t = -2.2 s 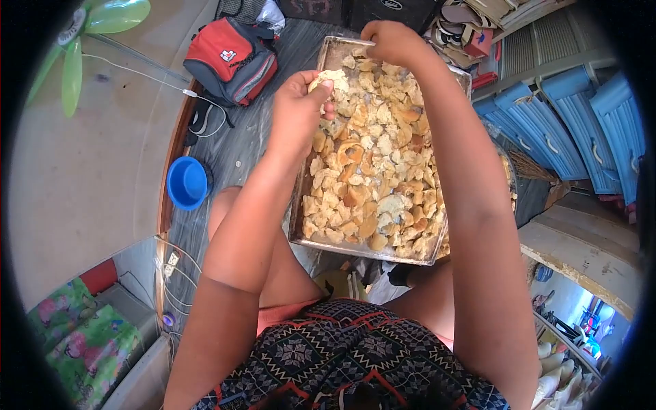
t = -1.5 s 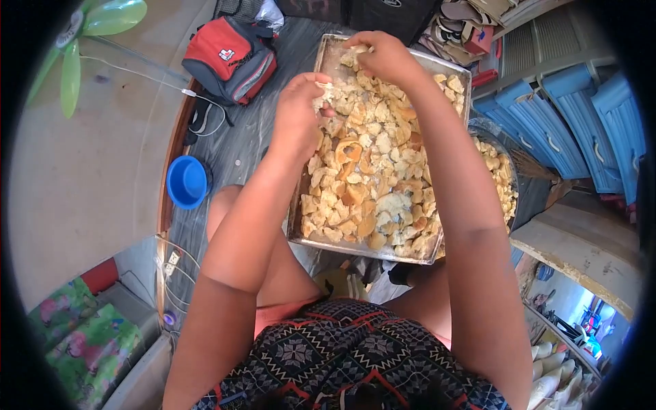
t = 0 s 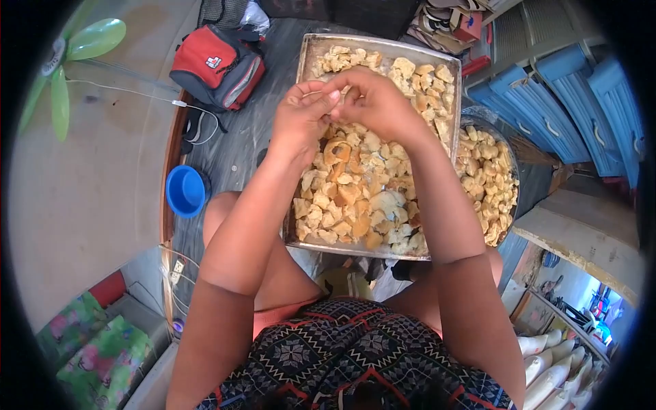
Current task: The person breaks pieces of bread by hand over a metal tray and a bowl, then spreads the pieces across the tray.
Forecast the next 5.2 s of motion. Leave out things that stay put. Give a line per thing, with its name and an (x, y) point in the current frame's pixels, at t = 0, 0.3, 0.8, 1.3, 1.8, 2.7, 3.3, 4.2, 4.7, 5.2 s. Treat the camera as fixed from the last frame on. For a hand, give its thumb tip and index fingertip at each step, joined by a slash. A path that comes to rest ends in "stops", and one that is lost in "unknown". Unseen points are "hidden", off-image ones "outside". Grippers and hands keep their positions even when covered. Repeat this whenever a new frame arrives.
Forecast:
golden bread chunk: hidden hidden hidden hidden hidden (392, 129) (368, 137) (355, 139) (352, 132) (361, 131)
left hand: (333, 93)/(323, 81) (341, 96)/(333, 80) (344, 98)/(341, 84) (369, 124)/(364, 101) (426, 232)/(435, 199) (385, 140)/(383, 112) (364, 152)/(374, 123) (370, 147)/(367, 133) (355, 138)/(354, 120) (344, 132)/(348, 114)
right hand: (336, 107)/(329, 93) (403, 53)/(400, 46) (388, 56)/(389, 45) (489, 91)/(492, 89) (439, 195)/(447, 184) (397, 154)/(405, 116) (390, 130)/(374, 138) (376, 138)/(375, 128) (368, 138)/(366, 129) (368, 126)/(359, 117)

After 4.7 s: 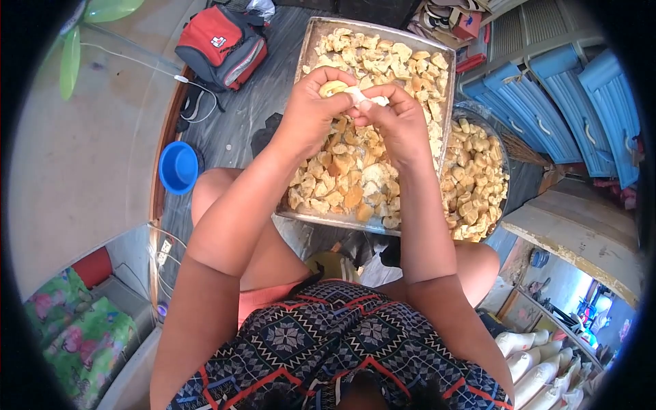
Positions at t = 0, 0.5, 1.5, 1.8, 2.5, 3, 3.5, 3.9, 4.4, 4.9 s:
golden bread chunk: (351, 94) (359, 95) (356, 104) (364, 103) (361, 100) (368, 101) (369, 105) (372, 101) (417, 22) (389, 32)
left hand: (354, 100)/(353, 84) (343, 95)/(348, 80) (340, 94)/(348, 86) (351, 101)/(357, 90) (363, 102)/(359, 107) (361, 101)/(363, 94) (363, 104)/(362, 99) (340, 82)/(349, 77) (317, 21)/(321, 9) (342, 40)/(351, 19)
right hand: (366, 100)/(363, 93) (366, 89)/(358, 84) (376, 110)/(369, 87) (358, 112)/(362, 97) (359, 108)/(362, 99) (363, 103)/(369, 88) (367, 105)/(370, 94) (378, 101)/(372, 85) (409, 30)/(408, 20) (384, 38)/(378, 24)

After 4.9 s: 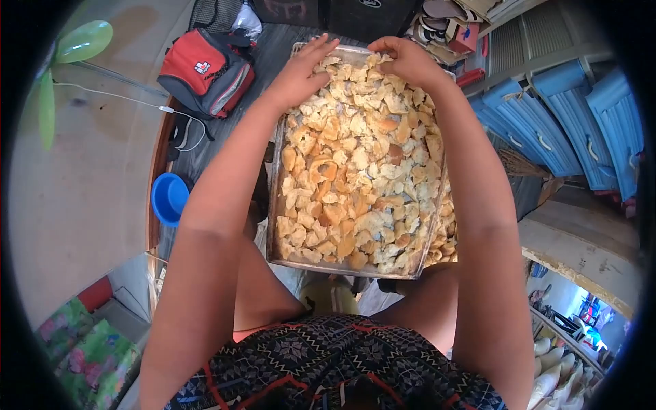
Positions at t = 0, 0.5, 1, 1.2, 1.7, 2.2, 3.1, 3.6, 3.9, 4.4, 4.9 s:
rounded golden bread chunk: hidden hidden hidden hidden hidden hidden (460, 201) (397, 186) (384, 170) (385, 166) (395, 166)
left hand: (329, 72)/(339, 46) (310, 77)/(293, 58) (349, 103)/(339, 67) (352, 102)/(345, 70) (345, 115)/(334, 76) (405, 238)/(415, 222) (386, 210)/(390, 202) (391, 204)/(397, 167) (380, 186)/(381, 155) (375, 175)/(378, 156) (374, 175)/(375, 167)
right hand: (376, 67)/(369, 50) (372, 64)/(362, 53) (363, 78)/(362, 69) (362, 90)/(361, 83) (491, 114)/(489, 111) (428, 224)/(435, 216) (454, 204)/(461, 201) (407, 189)/(409, 165) (389, 191)/(387, 168) (390, 186)/(396, 174) (413, 158)/(413, 147)

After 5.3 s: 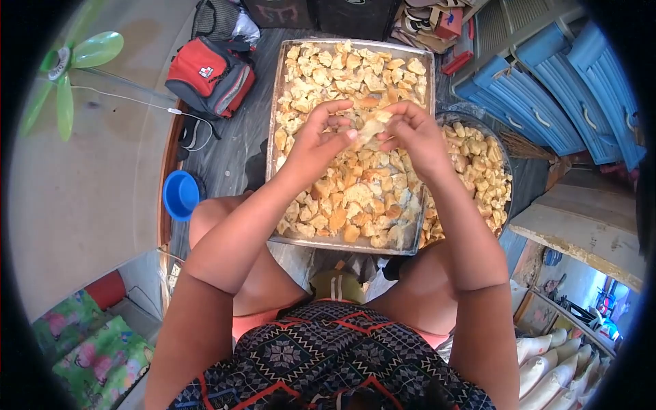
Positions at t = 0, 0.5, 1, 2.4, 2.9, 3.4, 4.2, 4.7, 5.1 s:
rounded golden bread chunk: (371, 128) (361, 143) (358, 135) (340, 138) (360, 157) (360, 148) (366, 137) (358, 141) (327, 44)
left hand: (352, 134)/(351, 109) (356, 141)/(358, 135) (352, 127)/(353, 123) (332, 132)/(346, 117) (365, 152)/(362, 133) (363, 153)/(364, 131) (366, 145)/(363, 129) (361, 144)/(359, 128) (331, 42)/(325, 36)
right hand: (391, 118)/(389, 110) (365, 144)/(365, 132) (364, 132)/(363, 122) (393, 124)/(385, 120) (365, 170)/(368, 144) (395, 139)/(395, 128) (414, 119)/(413, 116) (402, 121)/(401, 112) (414, 55)/(408, 45)

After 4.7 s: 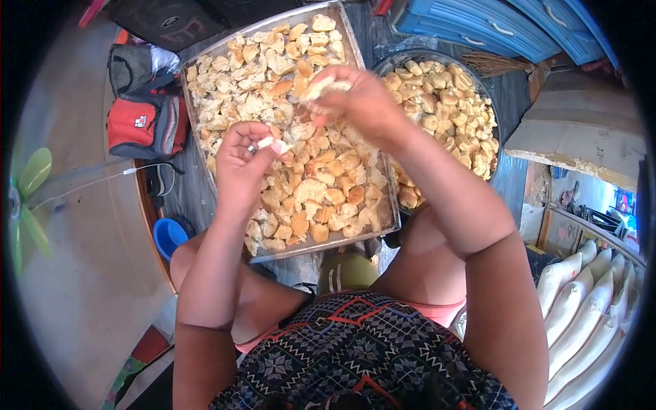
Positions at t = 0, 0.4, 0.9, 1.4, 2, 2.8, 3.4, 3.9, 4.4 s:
rounded golden bread chunk: (272, 145) (207, 54) hidden hidden hidden hidden hidden hidden hidden
left hand: (277, 146)/(268, 130) (208, 50)/(203, 46) (223, 52)/(221, 43) (199, 169)/(197, 159) (191, 151)/(190, 144) (224, 144)/(198, 123) unknown
right hand: (311, 99)/(308, 88) (307, 13)/(297, 6) (277, 27)/(269, 16) (264, 22)/(263, 11) (270, 58)/(267, 49) (220, 53)/(225, 25) (217, 107)/(214, 71) (306, 93)/(330, 48) (383, 107)/(370, 112)

